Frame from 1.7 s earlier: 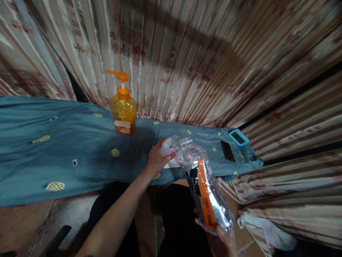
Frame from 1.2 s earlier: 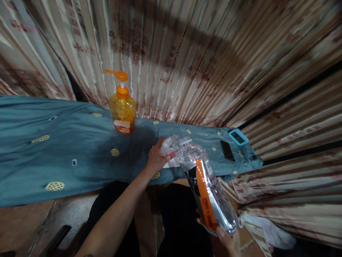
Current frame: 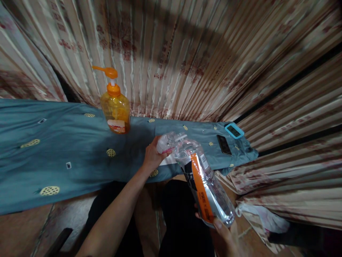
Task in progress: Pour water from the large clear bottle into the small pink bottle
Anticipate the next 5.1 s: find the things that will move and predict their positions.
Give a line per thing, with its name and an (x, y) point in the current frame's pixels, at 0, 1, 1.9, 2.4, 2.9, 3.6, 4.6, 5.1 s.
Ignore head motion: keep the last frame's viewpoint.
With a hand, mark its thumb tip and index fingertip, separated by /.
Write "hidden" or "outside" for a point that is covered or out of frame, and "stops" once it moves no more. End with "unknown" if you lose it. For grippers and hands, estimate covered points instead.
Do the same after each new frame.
right hand: (215, 215)/(212, 201) (217, 211)/(210, 194) (220, 215)/(219, 197) (220, 214)/(222, 199) unknown

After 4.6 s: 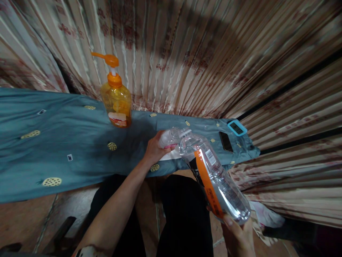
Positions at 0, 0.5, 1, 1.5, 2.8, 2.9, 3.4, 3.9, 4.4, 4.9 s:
large clear bottle with orange label: (212, 178) (212, 178) (213, 178) (209, 176) (208, 175) (206, 177) (205, 178) (206, 179) (211, 181) (214, 182)
right hand: (222, 209)/(230, 188) (223, 209)/(231, 187) (223, 209)/(228, 189) (225, 205)/(219, 189) (222, 207)/(222, 188) (219, 207)/(221, 188) (204, 209)/(218, 192) (203, 212)/(222, 194) (209, 212)/(229, 194) (212, 213)/(234, 196)

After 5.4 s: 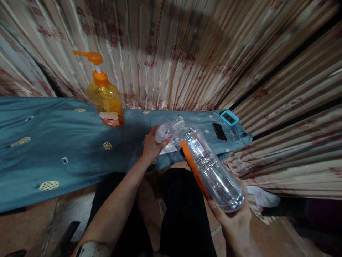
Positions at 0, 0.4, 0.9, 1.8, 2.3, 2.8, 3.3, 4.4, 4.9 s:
right hand: (207, 196)/(229, 177) (207, 194)/(230, 176) (206, 194)/(229, 176) (207, 194)/(229, 175) (207, 195)/(229, 175) (207, 194)/(230, 175) (208, 195)/(231, 175) (206, 195)/(228, 177) (208, 194)/(222, 177)

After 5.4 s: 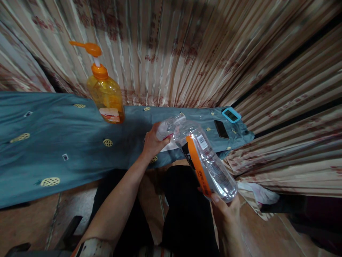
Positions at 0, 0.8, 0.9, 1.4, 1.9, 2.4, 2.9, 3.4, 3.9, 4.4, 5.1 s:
large clear bottle with orange label: (205, 161) (201, 159) (200, 159) (201, 159) (201, 159) (200, 160) (200, 159) (200, 160) (199, 164) (198, 165) (198, 161)
right hand: (211, 191)/(220, 173) (208, 192)/(210, 172) (209, 189)/(210, 172) (213, 186)/(210, 172) (213, 188)/(210, 175) (213, 189)/(208, 174) (213, 186)/(208, 173) (210, 187)/(209, 174) (205, 193)/(206, 177) (205, 197)/(205, 180) (205, 190)/(204, 178)

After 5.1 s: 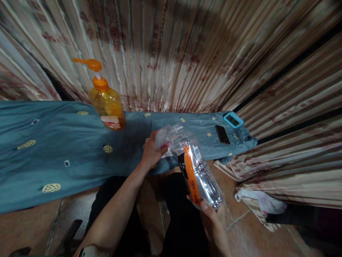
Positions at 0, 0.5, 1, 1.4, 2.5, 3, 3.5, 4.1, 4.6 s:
right hand: (202, 201)/(202, 188) (203, 200)/(205, 186) (205, 201)/(206, 187) (204, 201)/(207, 186) (205, 202)/(205, 190) (205, 204)/(207, 188) (206, 207)/(205, 191) (208, 204)/(206, 191) (204, 205)/(203, 192)

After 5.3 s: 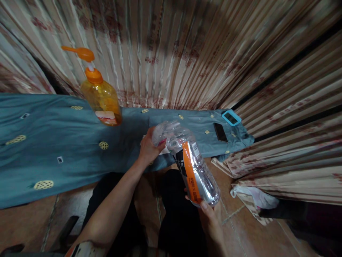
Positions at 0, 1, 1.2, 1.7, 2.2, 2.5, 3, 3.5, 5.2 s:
right hand: (199, 199)/(200, 185) (200, 201)/(201, 186) (201, 201)/(201, 185) (202, 199)/(200, 182) (201, 199)/(200, 182) (201, 199)/(200, 182) (202, 199)/(200, 180) (201, 200)/(199, 182) (201, 202)/(208, 184)

